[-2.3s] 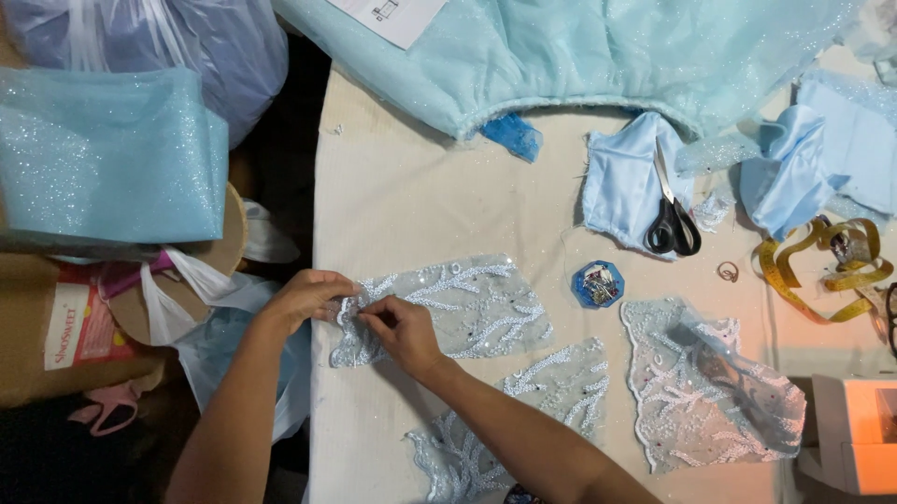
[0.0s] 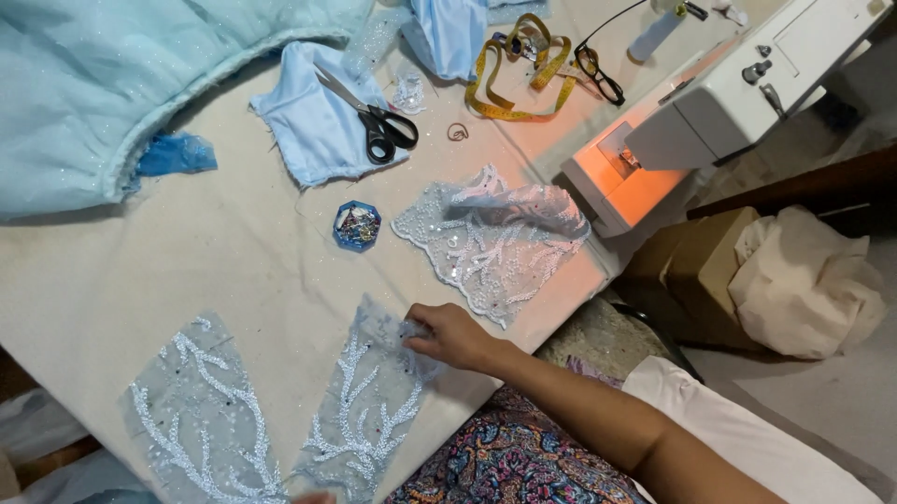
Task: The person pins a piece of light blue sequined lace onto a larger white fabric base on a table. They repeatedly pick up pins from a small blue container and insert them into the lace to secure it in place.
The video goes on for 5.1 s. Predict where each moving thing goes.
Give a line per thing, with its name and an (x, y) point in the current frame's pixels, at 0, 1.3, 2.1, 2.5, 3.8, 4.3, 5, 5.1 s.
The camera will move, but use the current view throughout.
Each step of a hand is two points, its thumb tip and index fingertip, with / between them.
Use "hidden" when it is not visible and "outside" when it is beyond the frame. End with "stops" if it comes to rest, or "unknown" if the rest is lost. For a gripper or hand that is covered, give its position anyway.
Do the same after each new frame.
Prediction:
large light blue sequined lace panel: (491, 241) (501, 234) (452, 279) (462, 296) (463, 284) (462, 288) stops
right hand: (410, 343)/(415, 325) (551, 187)/(529, 181) (502, 209)/(511, 190) (539, 278)/(550, 265) (435, 333)/(431, 324) (419, 335)/(420, 331) (411, 297)/(405, 298) (410, 299)/(405, 298)

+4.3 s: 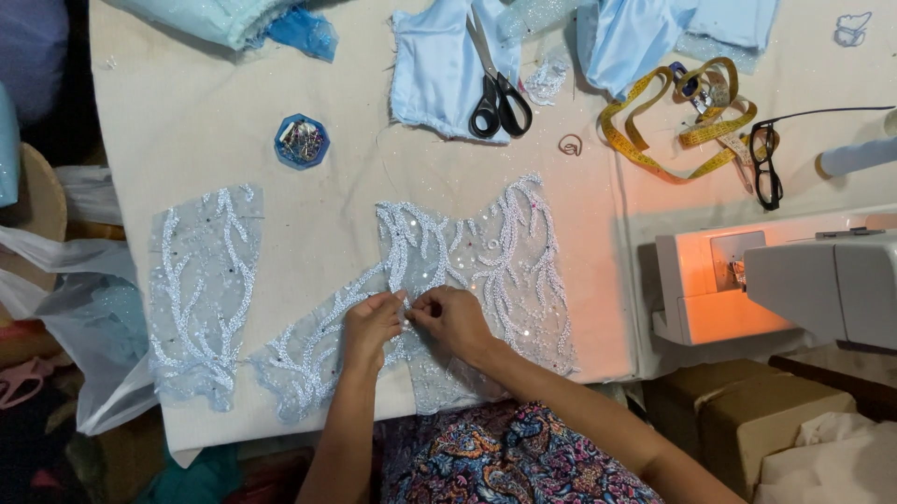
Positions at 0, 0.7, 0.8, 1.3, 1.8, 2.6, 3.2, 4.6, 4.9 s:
large light blue sequined lace panel: (479, 294) (476, 296) (476, 298) (474, 296) (469, 294) (466, 291) (469, 294) (451, 306) (455, 305)
left hand: (404, 293)/(396, 297) (400, 274)/(391, 274) (400, 273)/(393, 273) (392, 272)/(383, 270) (381, 244)/(382, 243) (374, 212)/(379, 224) (383, 228)/(382, 225) (389, 325)/(391, 312) (389, 331)/(392, 316)
right hand: (411, 313)/(415, 310) (425, 274)/(420, 272) (423, 275)/(420, 271) (415, 271)/(412, 267) (407, 251)/(405, 241) (413, 229)/(416, 224) (409, 227)/(406, 223) (310, 136)/(320, 132) (338, 120)/(326, 128)

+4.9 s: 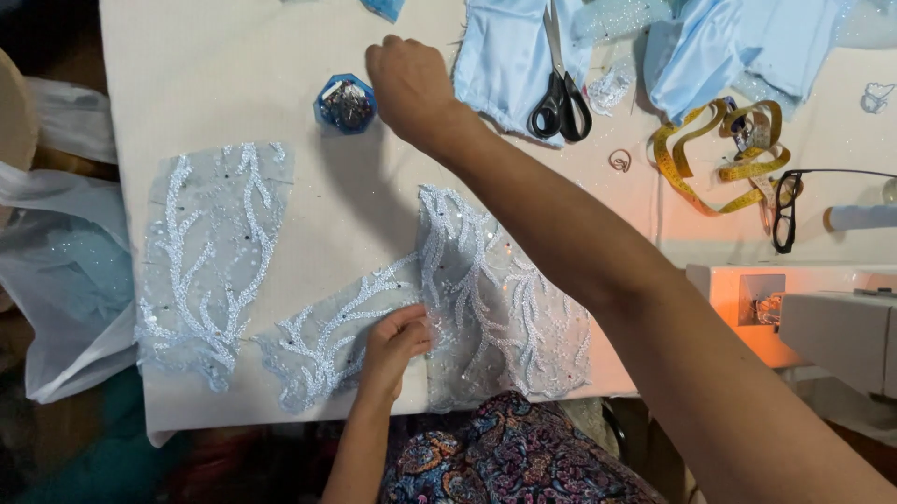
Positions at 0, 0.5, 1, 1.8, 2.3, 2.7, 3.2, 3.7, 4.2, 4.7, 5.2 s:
large light blue sequined lace panel: (498, 305) (509, 292) (512, 293) (503, 315) (499, 307) (499, 303) (507, 311) (497, 321) (504, 309) (512, 299) (514, 299)
sewing pin: (369, 53) (458, 313) (454, 314) hidden hidden hidden hidden hidden hidden hidden hidden
sewing pin: hidden hidden hidden hidden hidden hidden hidden hidden (451, 295) (464, 353) (461, 354)
left hand: (428, 325)/(425, 308) (431, 312)/(427, 307) (434, 313)/(427, 306) (438, 367)/(434, 351) (434, 374)/(437, 358) (432, 376)/(432, 358) (432, 381)/(431, 363) (430, 379)/(434, 363) (431, 374)/(429, 364) (454, 356)/(444, 352) (443, 360)/(436, 349)
right hand: (408, 88)/(393, 94) (463, 312)/(469, 309) (461, 312)/(462, 308) (362, 114)/(361, 113) (368, 99)/(368, 105) (366, 83)/(363, 86) (391, 113)/(382, 106) (329, 116)/(330, 120) (453, 269)/(453, 275) (472, 356)/(470, 349) (474, 356)/(466, 352)

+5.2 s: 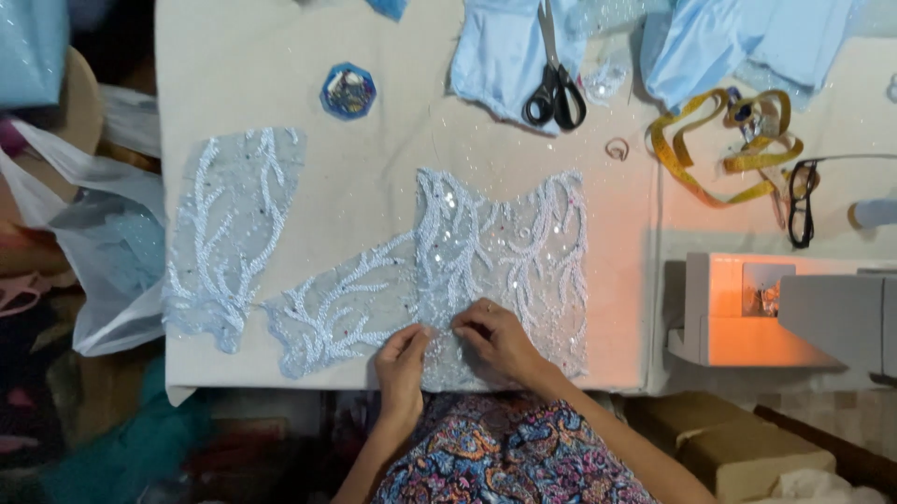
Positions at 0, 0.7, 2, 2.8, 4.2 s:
large light blue sequined lace panel: (500, 277) (500, 289) (495, 295) (492, 291) (495, 276)
sewing pin: hidden hidden hidden (423, 95) (442, 361)
left hand: (429, 333)/(424, 323) (435, 362)/(431, 350) (431, 372)/(435, 359) (414, 365)/(422, 359) (429, 366)/(422, 354)
right hand: (459, 329)/(451, 326) (420, 196)/(412, 193) (353, 78)/(346, 77) (422, 118)/(426, 91) (451, 362)/(446, 356)

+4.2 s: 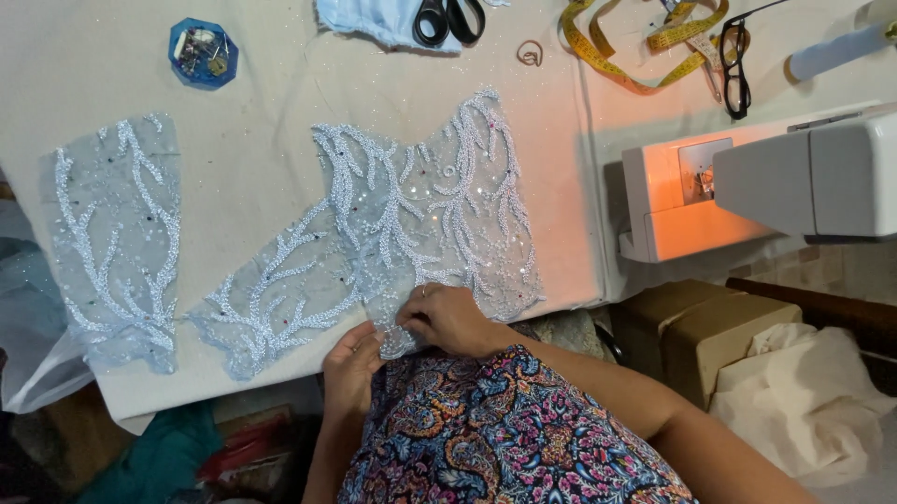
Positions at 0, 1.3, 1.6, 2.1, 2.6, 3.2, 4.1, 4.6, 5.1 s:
large light blue sequined lace panel: (432, 224) (441, 238) (441, 240) (413, 182) (464, 161) stops
left hand: (382, 334)/(375, 323) (411, 349)/(393, 344) (412, 337)/(400, 332) (275, 67)/(266, 87) (424, 179)/(421, 166) (436, 289)/(429, 293) (427, 286)/(407, 285) (416, 289)/(403, 284) (413, 294)/(405, 283)
right hand: (403, 325)/(397, 319) (369, 136)/(373, 132) (361, 160)/(361, 153) (581, 272)/(580, 262) (573, 298)/(571, 293) (440, 261)/(440, 256) (437, 278)/(438, 274) (436, 272)/(437, 271) (431, 283)/(431, 274)

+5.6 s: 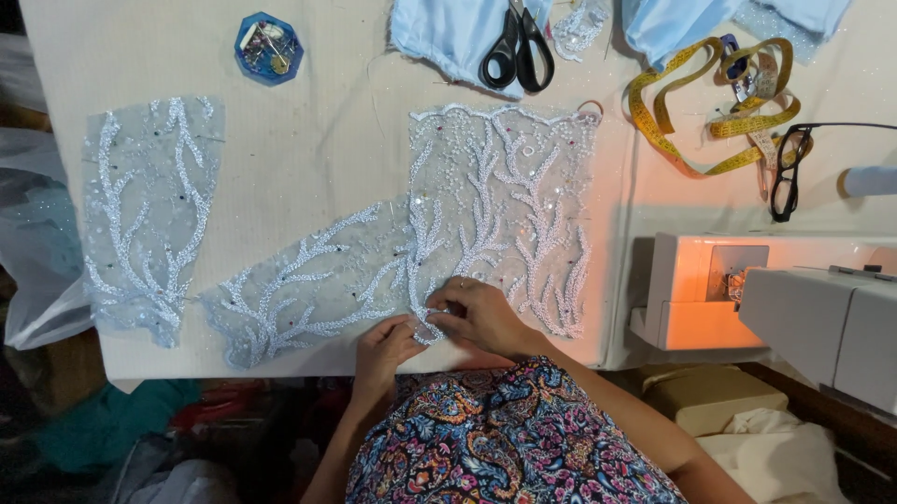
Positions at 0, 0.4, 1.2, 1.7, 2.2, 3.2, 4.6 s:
left hand: (414, 324)/(413, 317) (415, 322)/(417, 321) (416, 317)/(418, 321) (417, 309)/(417, 317) (420, 311)/(417, 313) (431, 316)/(423, 328) (427, 293)/(418, 290)
right hand: (430, 319)/(429, 306) (428, 318)/(430, 309) (430, 317)/(434, 309) (430, 320)/(436, 313) (435, 307)/(438, 300) (558, 247)/(560, 246) (444, 287)/(444, 285)

